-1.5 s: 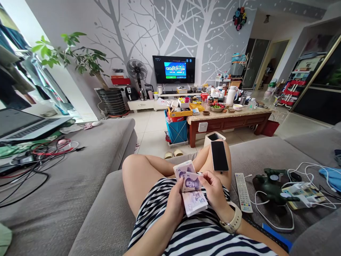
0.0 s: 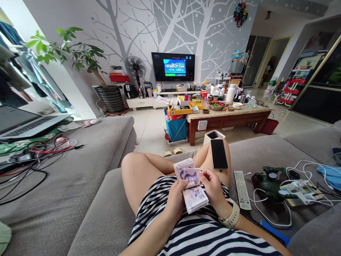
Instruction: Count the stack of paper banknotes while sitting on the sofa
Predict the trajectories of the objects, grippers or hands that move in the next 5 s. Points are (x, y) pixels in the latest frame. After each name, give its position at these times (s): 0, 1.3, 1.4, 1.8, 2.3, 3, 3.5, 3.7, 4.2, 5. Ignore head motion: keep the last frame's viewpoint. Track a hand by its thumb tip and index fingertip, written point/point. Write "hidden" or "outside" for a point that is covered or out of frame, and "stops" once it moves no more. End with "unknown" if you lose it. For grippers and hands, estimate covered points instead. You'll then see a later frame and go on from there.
left hand: (190, 181)/(191, 177) (185, 175)/(192, 174) (185, 175)/(192, 174) (188, 177)/(194, 176) (190, 180)/(193, 178) (187, 174)/(193, 174) (187, 176)/(193, 175) (187, 176)/(193, 175) (191, 181)/(192, 178) (187, 174)/(193, 175)

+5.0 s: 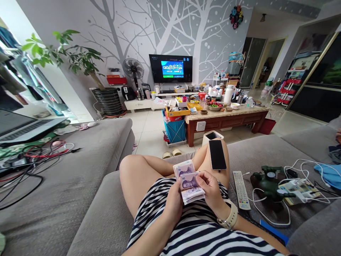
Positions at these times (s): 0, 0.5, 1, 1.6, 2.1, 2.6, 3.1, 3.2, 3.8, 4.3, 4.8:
left hand: (185, 176)/(191, 177) (185, 176)/(192, 176) (189, 182)/(191, 180) (185, 176)/(191, 177) (184, 176)/(190, 177) (184, 176)/(191, 176) (187, 179)/(192, 180) (188, 180)/(193, 179) (184, 176)/(190, 177) stops

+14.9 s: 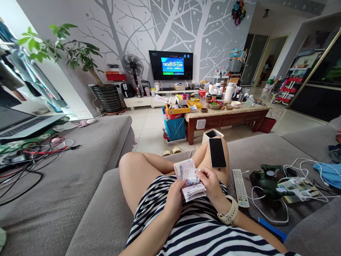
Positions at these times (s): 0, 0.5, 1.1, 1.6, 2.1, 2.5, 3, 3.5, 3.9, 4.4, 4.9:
right hand: (196, 171)/(200, 179) (196, 174)/(200, 181) (197, 173)/(198, 179) (199, 172)/(198, 184) (193, 176)/(198, 172) (196, 173)/(199, 178) (195, 175)/(198, 180) (196, 174)/(197, 182) (197, 172)/(199, 182) (198, 171)/(200, 178) (196, 173)/(199, 179)

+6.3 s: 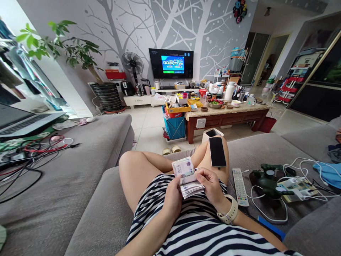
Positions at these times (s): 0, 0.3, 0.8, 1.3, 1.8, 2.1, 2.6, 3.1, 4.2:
right hand: (196, 174)/(197, 181) (200, 171)/(198, 184) (198, 167)/(200, 178) (197, 170)/(199, 178) (196, 172)/(199, 180) (196, 172)/(198, 180) (198, 172)/(198, 184) (195, 173)/(199, 178) (197, 171)/(199, 180)

